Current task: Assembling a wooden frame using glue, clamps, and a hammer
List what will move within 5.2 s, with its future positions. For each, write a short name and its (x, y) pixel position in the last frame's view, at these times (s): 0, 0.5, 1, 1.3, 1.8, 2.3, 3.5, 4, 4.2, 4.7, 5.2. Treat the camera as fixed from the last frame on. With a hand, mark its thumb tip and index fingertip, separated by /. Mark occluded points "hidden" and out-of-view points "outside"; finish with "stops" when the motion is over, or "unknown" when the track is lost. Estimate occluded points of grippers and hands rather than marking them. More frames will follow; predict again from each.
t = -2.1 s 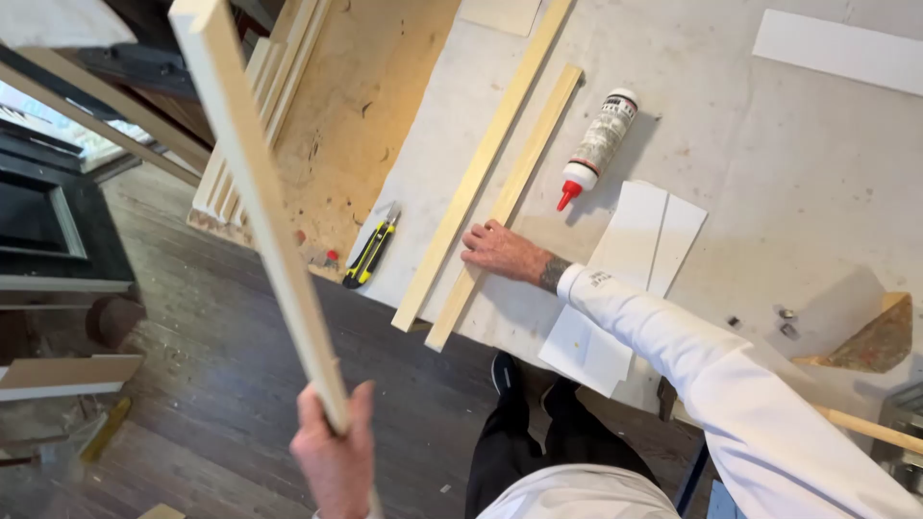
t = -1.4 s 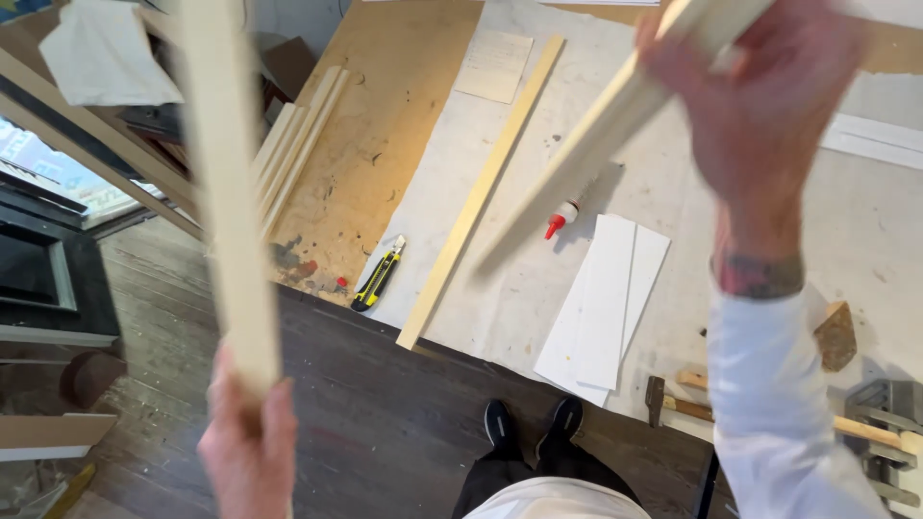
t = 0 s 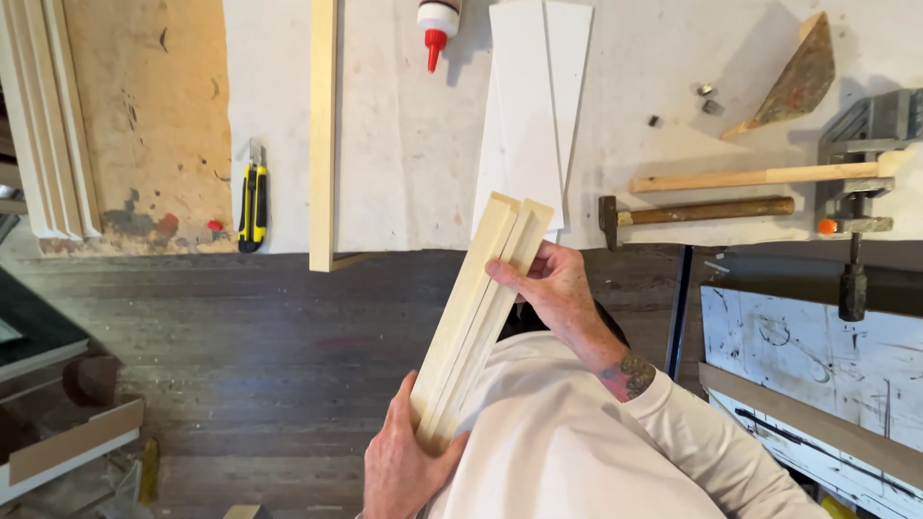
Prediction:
long wooden frame strip: (459, 320) (476, 316) (478, 322) (478, 324) (475, 323) (473, 323) (495, 346) (492, 362) (485, 353) (460, 319) (446, 260)
short wooden frame strip: (486, 324) (514, 303) (516, 312) (520, 317) (517, 319) (514, 319) (532, 368) (547, 375) (535, 365) (497, 335) (489, 266)
left hand: (465, 436)/(411, 369) (511, 361)/(475, 309) (513, 368)/(480, 315) (512, 371)/(479, 321) (503, 374)/(476, 322) (502, 373)/(475, 321) (502, 427)/(485, 361) (548, 407)/(523, 354) (536, 399)/(516, 346) (501, 361)/(477, 312) (493, 296)/(469, 263)
right hand: (491, 271)/(495, 255) (502, 292)/(508, 287) (527, 274)/(531, 268) (528, 280)/(529, 282) (528, 280)/(524, 278) (525, 280)/(519, 277) (597, 354)/(540, 280) (588, 379)/(531, 302) (567, 368)/(528, 278) (528, 323)/(517, 258) (483, 237)/(493, 230)

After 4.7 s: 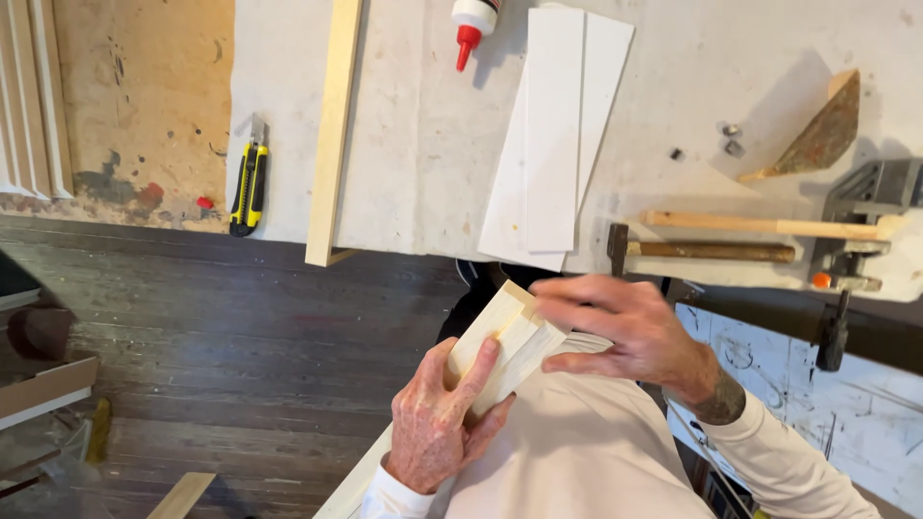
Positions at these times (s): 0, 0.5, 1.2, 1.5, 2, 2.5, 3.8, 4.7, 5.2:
long wooden frame strip: (470, 346) (465, 286) (467, 280) (421, 283) (436, 324) (447, 399) (457, 491) (471, 504) (472, 500)
short wooden frame strip: (508, 368) (509, 298) (508, 292) (461, 283) (474, 314) (485, 383) (510, 486) (530, 504) (531, 501)
white glue bottle with red nozzle: (477, 14) (477, 14) (477, 14) (477, 14) outside (484, 45) (615, 324) (681, 322) (690, 330)
left hand: (507, 393)/(491, 343) (505, 325)/(489, 292) (505, 320)/(486, 286) (474, 316)/(440, 270) (487, 347)/(447, 320) (503, 403)/(448, 387) (518, 502)/(478, 475) outside/(493, 482) outside/(496, 481)
right hand: (546, 367)/(546, 302) (510, 271)/(519, 263) (508, 260)/(519, 241) (540, 216)/(518, 183) outside (451, 95)/(469, 55) outside/(493, 308) (757, 452)/(558, 278) (763, 413)/(575, 315)

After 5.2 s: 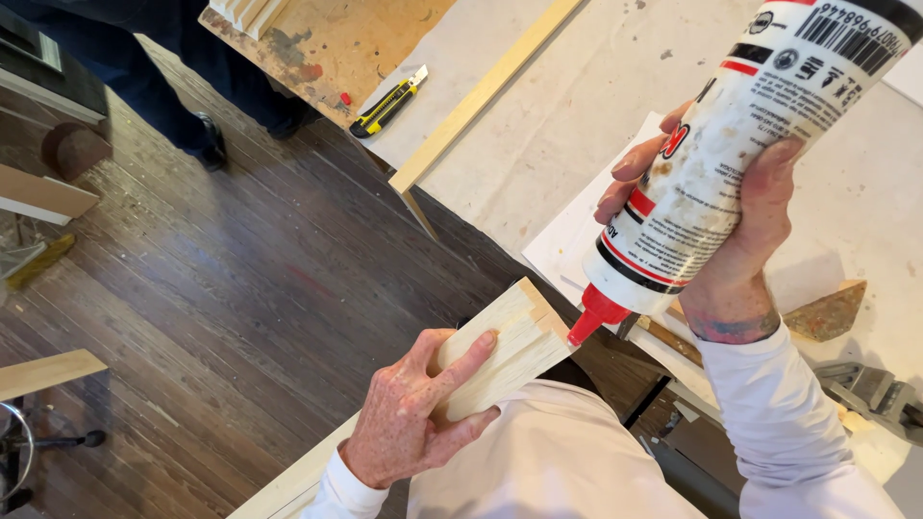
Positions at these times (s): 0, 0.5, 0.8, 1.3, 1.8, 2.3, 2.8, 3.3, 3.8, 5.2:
long wooden frame strip: (459, 349) (461, 357) (461, 359) (469, 327) (476, 278) (474, 274) (474, 318) (472, 339) (471, 340) (466, 323)
short wooden frame strip: (505, 372) (512, 383) (514, 383) (523, 347) (510, 307) (515, 297) (523, 349) (527, 373) (531, 372) (525, 340)
white glue bottle with red nozzle: (738, 156) (719, 154) (706, 130) (698, 43) (575, 128) (559, 108) stops
left hand: (493, 409)/(490, 336) (496, 420)/(494, 346) (499, 421)/(497, 350) (508, 389)/(504, 319) (497, 342)/(489, 281) (503, 334)/(495, 269) (506, 386)/(507, 311) (507, 408)/(509, 333) (510, 411)/(510, 336) (502, 373)/(498, 317)
right hand: (779, 153)/(669, 139) (761, 138)/(656, 127) (740, 124)/(643, 117) (668, 56)/(618, 39) (571, 140)/(553, 126) (562, 161)/(543, 134) (621, 270)/(570, 275) (614, 277)/(563, 274) (630, 276)/(555, 277) (705, 340)/(565, 275)

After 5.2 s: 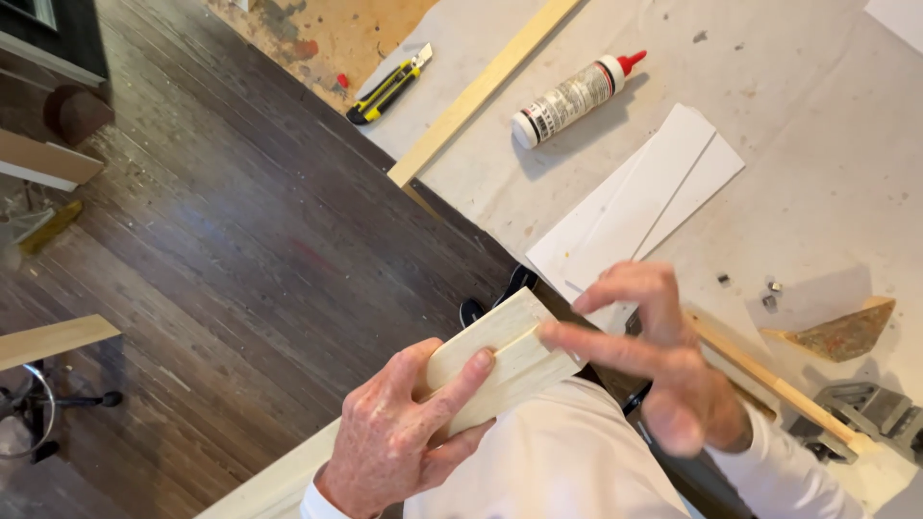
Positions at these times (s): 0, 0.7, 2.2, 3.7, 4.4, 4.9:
long wooden frame strip: (450, 360) (431, 350) (436, 341) (431, 353) (436, 350) (435, 345)
short wooden frame strip: (512, 383) (494, 367) (492, 361) (495, 375) stops
left hand: (486, 415)/(484, 359) (473, 401)/(465, 350) (476, 398)/(467, 344) (478, 415)/(461, 352) (483, 412)/(468, 348) (483, 409)/(464, 345)
right hand: (709, 443)/(557, 328) (631, 439)/(526, 325) (629, 408)/(536, 318) (692, 433)/(541, 317) (704, 436)/(569, 343) (700, 439)/(580, 327)

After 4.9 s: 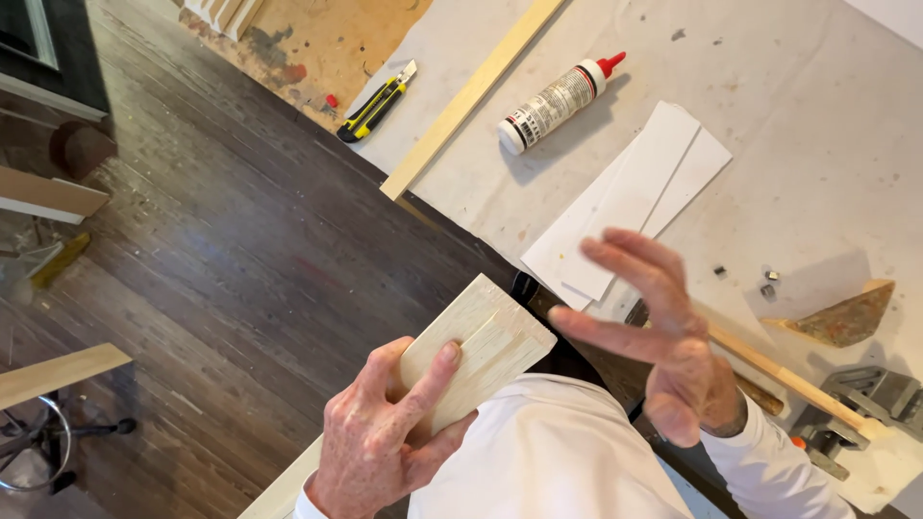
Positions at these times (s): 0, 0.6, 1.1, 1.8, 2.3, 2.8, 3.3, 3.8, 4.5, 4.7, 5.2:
long wooden frame strip: (424, 355) (421, 354) (423, 353) (429, 357) (424, 351) (436, 362) (420, 371) (421, 360) (437, 380) (347, 461) (263, 315)
short wooden frame strip: (487, 375) (483, 373) (482, 373) (493, 375) (483, 369) (500, 392) (488, 404) (482, 385) (484, 412) (484, 429) (371, 372)
left hand: (474, 415)/(451, 353) (469, 410)/(449, 350) (468, 415)/(449, 353) (474, 417)/(458, 356) (471, 416)/(450, 354) (484, 445)/(465, 367) (474, 459)/(451, 373) (467, 439)/(451, 360) (473, 469)/(466, 394) (508, 459)/(531, 404) (674, 439)/(695, 440)
right hand: (674, 433)/(559, 330) (655, 466)/(530, 332) (601, 427)/(515, 321) (670, 395)/(529, 310) (671, 483)/(553, 346) (668, 373)/(534, 319) (657, 402)/(537, 331) (671, 407)/(567, 350) (609, 412)/(563, 361) (594, 377)/(593, 321) (508, 441)/(475, 308)

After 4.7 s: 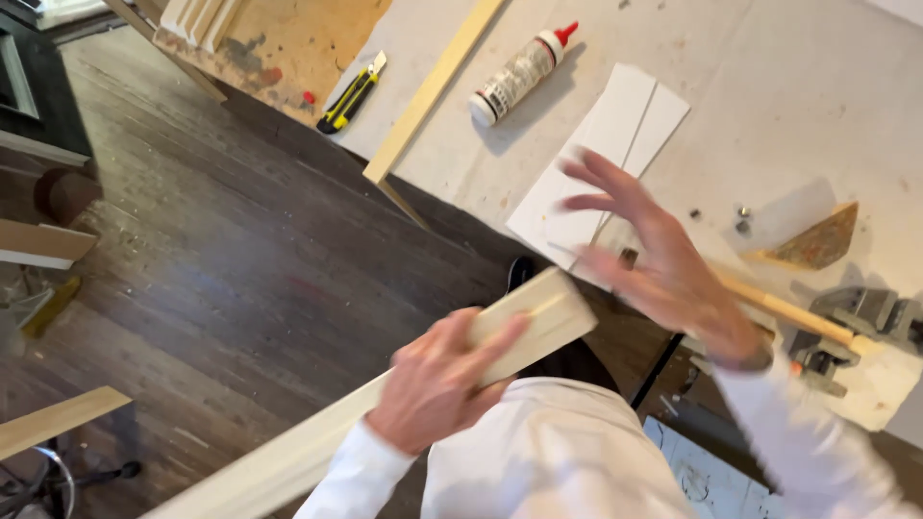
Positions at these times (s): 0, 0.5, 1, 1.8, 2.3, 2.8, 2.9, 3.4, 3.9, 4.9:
long wooden frame strip: (353, 415) (258, 280) (830, 110) (912, 242) (871, 266) (902, 264) (909, 252) stops
short wooden frame strip: (483, 368) (369, 338) (768, 181) (680, 275) (675, 272) (677, 273) (696, 269) (719, 271) stops
left hand: (508, 381)/(522, 323) (666, 358)/(686, 357) outside (774, 318)/(801, 310) (792, 330)/(780, 303) (798, 322)/(778, 299) (808, 310)/(803, 288) (905, 328)/(869, 302) (848, 384)/(786, 284) (812, 263)/(815, 244)
right hand: (571, 263)/(564, 218) (505, 356)/(459, 238) outside outside (922, 192)/outside outside outside (864, 492)/(817, 458) (841, 460)/(766, 389) (893, 463)/(858, 469)

